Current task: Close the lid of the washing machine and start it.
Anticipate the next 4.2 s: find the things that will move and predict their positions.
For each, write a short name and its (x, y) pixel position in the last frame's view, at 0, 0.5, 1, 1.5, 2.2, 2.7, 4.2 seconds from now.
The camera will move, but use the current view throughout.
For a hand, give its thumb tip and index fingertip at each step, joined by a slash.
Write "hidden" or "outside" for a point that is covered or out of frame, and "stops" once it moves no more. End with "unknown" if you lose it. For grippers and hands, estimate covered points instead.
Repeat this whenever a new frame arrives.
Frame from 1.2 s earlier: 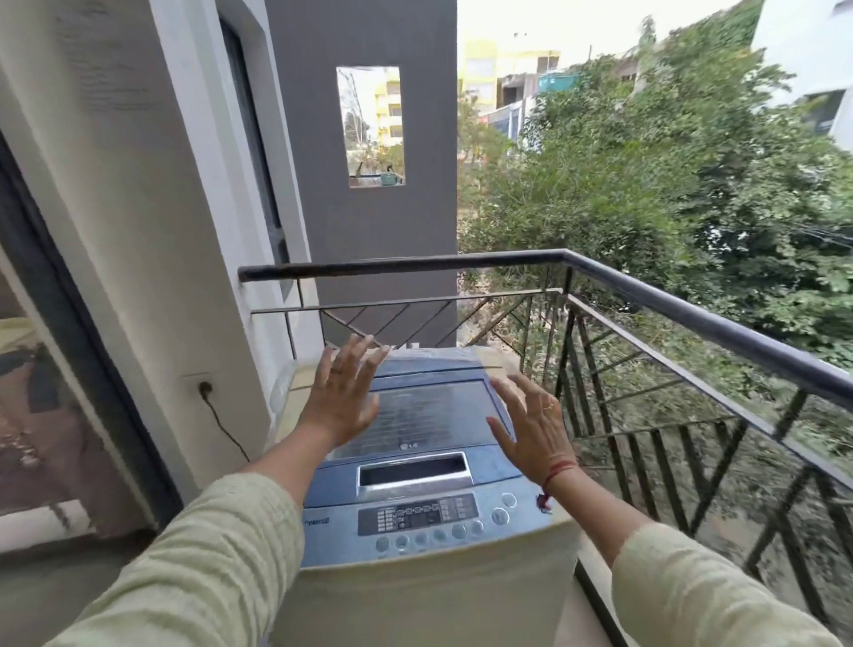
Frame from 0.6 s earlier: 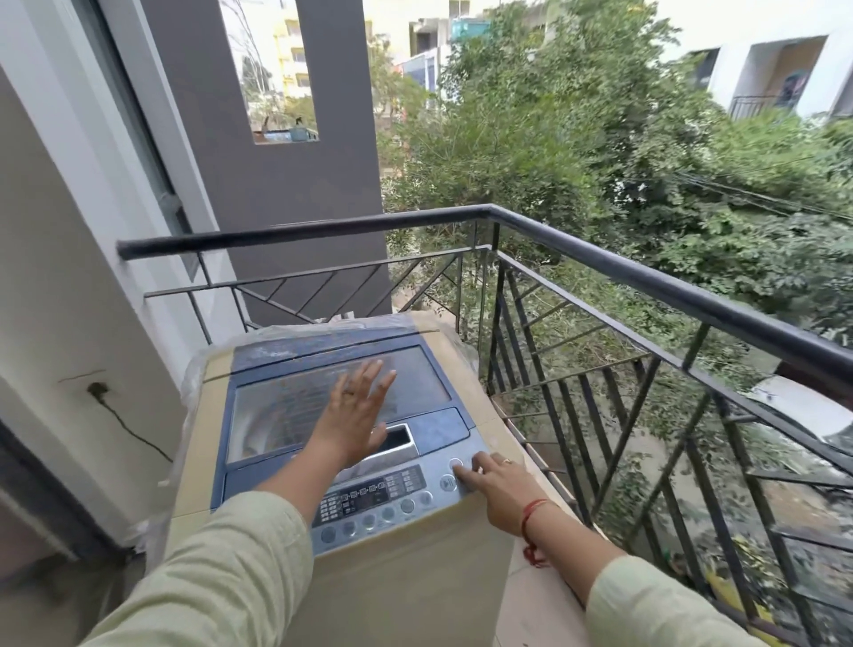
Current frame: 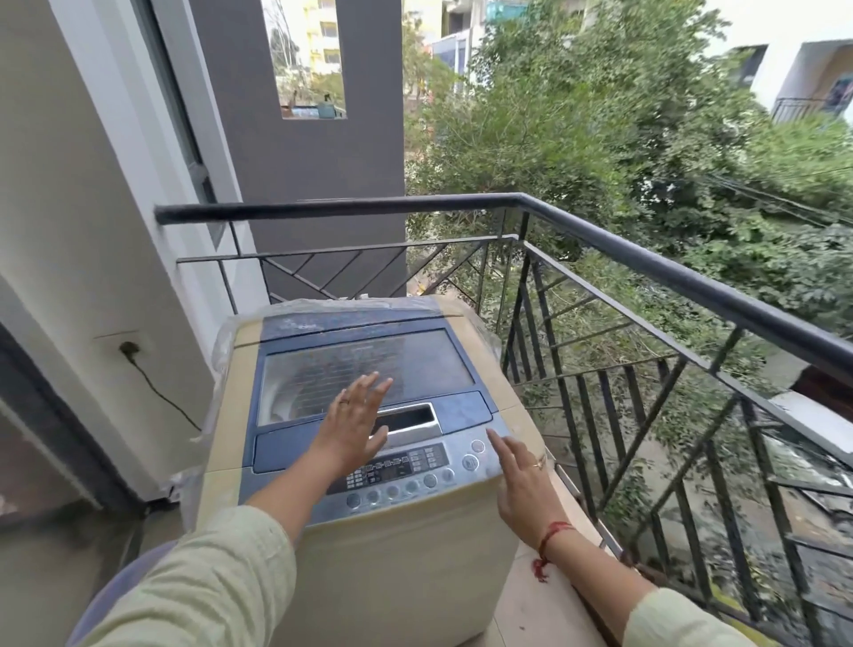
left hand: (385, 426)/(388, 380) (406, 433)/(405, 396) (425, 433)/(422, 399) (420, 441)/(418, 407) (420, 442)/(419, 410) (368, 454)/(361, 431) (366, 458)/(366, 438)
right hand: (508, 487)/(487, 429) (500, 489)/(486, 446) (511, 494)/(485, 461) (518, 534)/(475, 483) (506, 500)/(469, 454) (463, 539)/(425, 480) (415, 527)/(409, 494)

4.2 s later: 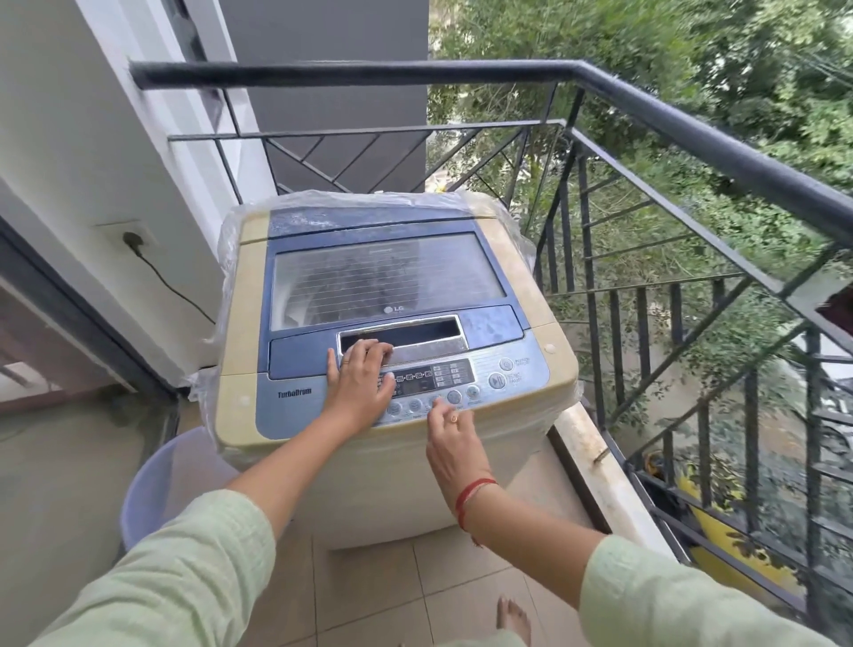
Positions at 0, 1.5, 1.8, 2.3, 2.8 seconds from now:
left hand: (388, 371)/(387, 349) (393, 365)/(387, 348) (392, 369)/(388, 348) (392, 359)/(380, 333) (392, 350)/(379, 326)
right hand: (438, 441)/(432, 408) (483, 447)/(457, 390) (511, 432)/(498, 375) (519, 428)/(498, 373) (517, 417)/(497, 368)

